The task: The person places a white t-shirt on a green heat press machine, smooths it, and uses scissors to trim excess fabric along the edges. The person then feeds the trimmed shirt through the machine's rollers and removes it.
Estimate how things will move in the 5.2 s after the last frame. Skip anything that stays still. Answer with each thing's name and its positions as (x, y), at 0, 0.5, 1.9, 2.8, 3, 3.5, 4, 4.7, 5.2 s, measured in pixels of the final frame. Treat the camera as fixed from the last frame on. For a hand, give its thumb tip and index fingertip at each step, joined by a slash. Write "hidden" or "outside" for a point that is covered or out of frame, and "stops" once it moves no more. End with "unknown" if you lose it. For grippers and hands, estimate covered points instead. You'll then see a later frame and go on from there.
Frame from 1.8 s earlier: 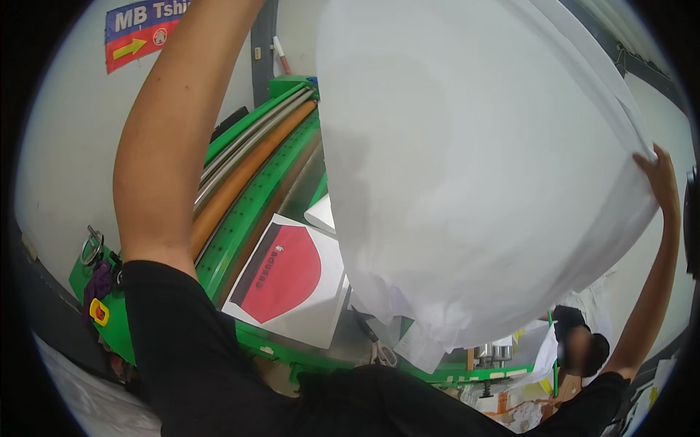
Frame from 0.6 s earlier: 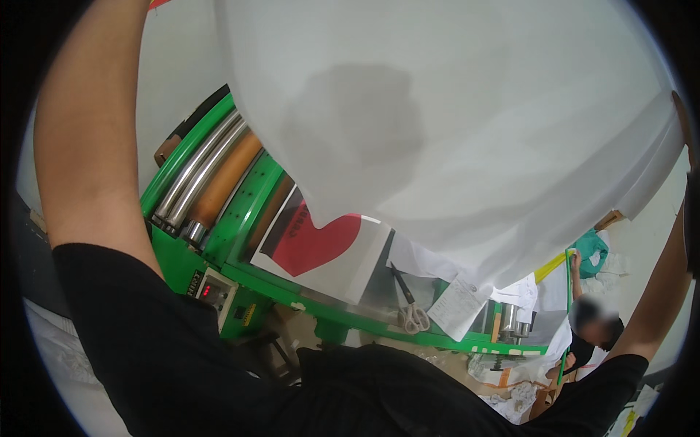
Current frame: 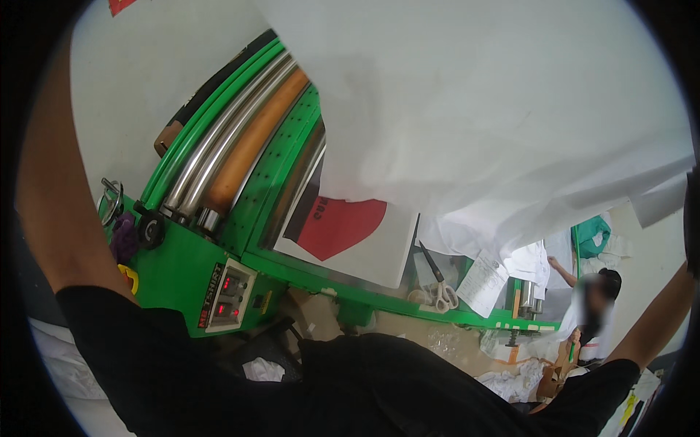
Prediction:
large white fabric: hidden (348, 323) (380, 248) (378, 243) (385, 245) (385, 241) (386, 243) (377, 237) (372, 228)

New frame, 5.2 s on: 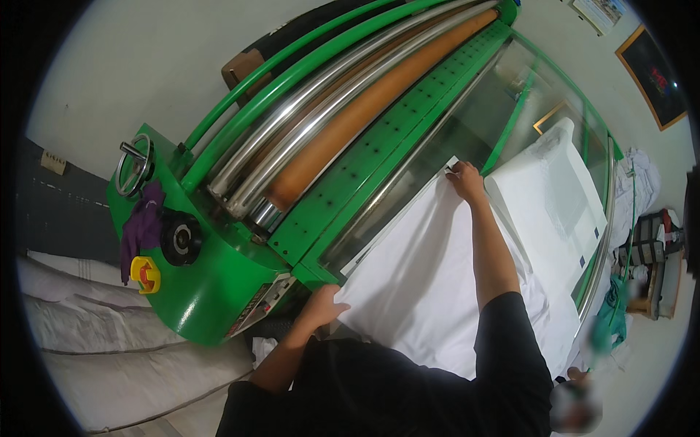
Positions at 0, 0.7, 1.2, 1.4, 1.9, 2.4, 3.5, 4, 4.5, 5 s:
large white fabric: (448, 284) (446, 271) (463, 279) (458, 281) (453, 286) (453, 295) (455, 294) (455, 287) stops
transfer paper with red print: (450, 164) (464, 176) (475, 186) (461, 175) (452, 161) stops
left hand: (350, 304)/(340, 292) (341, 275)/(330, 265) (396, 280)/(398, 247) (380, 269)/(378, 235) unknown
right hand: (449, 177)/(454, 172) (453, 161)/(459, 155) (452, 255)/(475, 242) (436, 253)/(463, 239) (435, 304)/(455, 289) (427, 366)/(415, 368) (416, 318)/(419, 311) (425, 310)/(430, 304) (435, 318)/(440, 313) (438, 324)/(444, 320)

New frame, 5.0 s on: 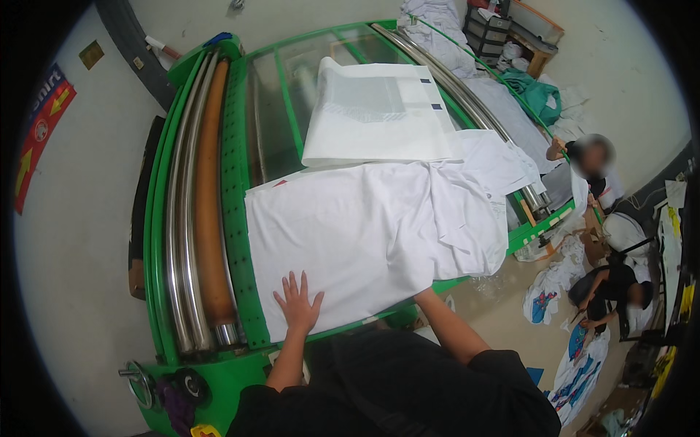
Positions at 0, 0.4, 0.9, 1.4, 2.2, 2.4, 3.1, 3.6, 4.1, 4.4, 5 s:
large white fabric: (374, 235) (379, 238) (383, 236) (360, 235) (356, 242) (359, 247) (361, 248) (369, 244) stops
white-handled scissors: hidden hidden hidden hidden (476, 275) (469, 308) (426, 342) (406, 331) (403, 330) (407, 337) (398, 313)
left hand: (321, 294)/(300, 274) (306, 300)/(284, 281) (304, 301)/(280, 283) (328, 298)/(297, 285) (371, 293)/(343, 268) (374, 299)/(344, 274) (389, 302)/(386, 299) (379, 312)/(375, 296) (379, 315)/(379, 309) stops
right hand: (399, 265)/(400, 258) (413, 273)/(418, 256) (451, 259)/(457, 246) (467, 259)/(467, 252) (475, 281)/(472, 265) (471, 321)/(469, 297) (432, 357)/(424, 337) (411, 346)/(404, 326) (403, 347)/(402, 325) (405, 351)/(405, 329) (396, 328)/(397, 310)

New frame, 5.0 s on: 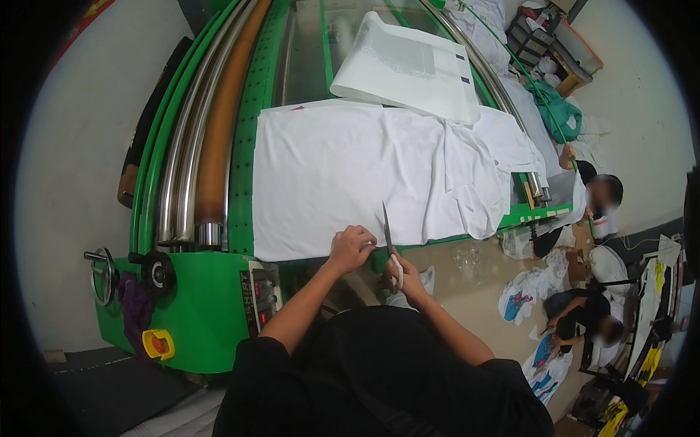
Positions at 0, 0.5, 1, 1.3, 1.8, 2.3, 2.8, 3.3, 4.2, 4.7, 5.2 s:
large white fabric: (381, 177) (378, 174) (377, 172) stops
white-handled scissors: (390, 249) (389, 246) (387, 237) (382, 231) (382, 220) (381, 199) (376, 178) (374, 157) (368, 135) (369, 128) (368, 122)
left hand: (371, 249)/(373, 243) (372, 249)/(374, 244) (372, 251)/(374, 247) (368, 255)/(373, 247) (369, 257)/(373, 252) (372, 259)/(372, 254) stops
right hand: (386, 262)/(389, 248) (383, 261)/(390, 247) (381, 248)/(385, 236) (376, 238)/(381, 227) (376, 229)/(379, 221) (374, 205)/(377, 201) (371, 181)/(371, 182) (368, 157)/(368, 162) (362, 133)/(363, 140) (363, 128)/(364, 137) (361, 124)/(365, 130)

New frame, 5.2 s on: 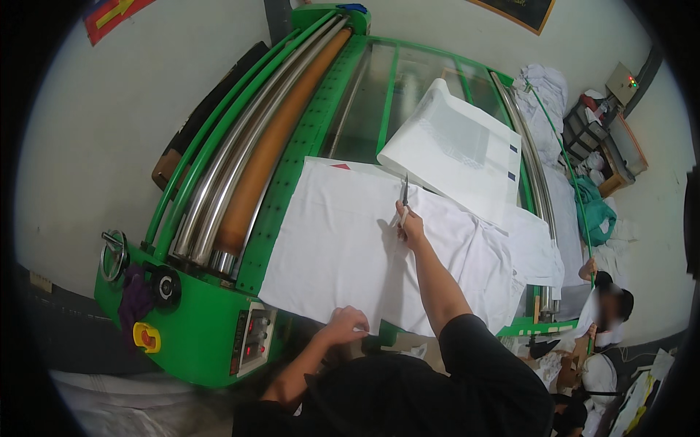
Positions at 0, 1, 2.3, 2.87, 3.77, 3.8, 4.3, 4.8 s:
large white fabric: (396, 251) (460, 274) (551, 266) (534, 262) stops
white-handled scissors: (405, 201) (345, 320) (412, 330) (407, 329) (403, 311) (403, 313) (397, 322) (391, 334)
left hand: (364, 335)/(364, 331) (356, 301)/(354, 316) (426, 313)/(422, 322) (419, 304)/(415, 315) (428, 289)/(424, 299) (428, 290)/(424, 300) (410, 272)/(411, 281) (413, 287)/(417, 302)
right hand: (396, 203)/(400, 206) (424, 306)/(451, 295) (604, 325)/(601, 320) (540, 347)/(541, 349) (371, 433)/(366, 436) (378, 436)/outside (390, 406)/(391, 405) (392, 397)/(397, 392)

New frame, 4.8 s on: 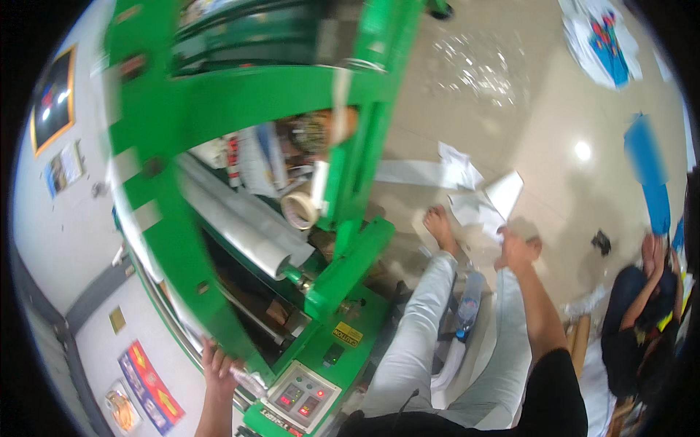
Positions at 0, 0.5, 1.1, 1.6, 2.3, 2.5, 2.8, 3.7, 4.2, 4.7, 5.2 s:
white-handled scissors: (243, 378) (250, 364) (252, 364) (260, 346) outside hidden hidden hidden hidden hidden hidden
bundle of paper receipts: (489, 221) (326, 229) (287, 163) (316, 312) outside outside hidden hidden hidden hidden hidden
left hand: (201, 338)/(208, 347) (221, 331)/(239, 335) (234, 332)/(251, 341) (223, 315)/(241, 319) unknown
right hand: (502, 250)/(501, 235) (304, 186)/(303, 174) (291, 121)/(294, 111) (340, 295)/(343, 290) unknown

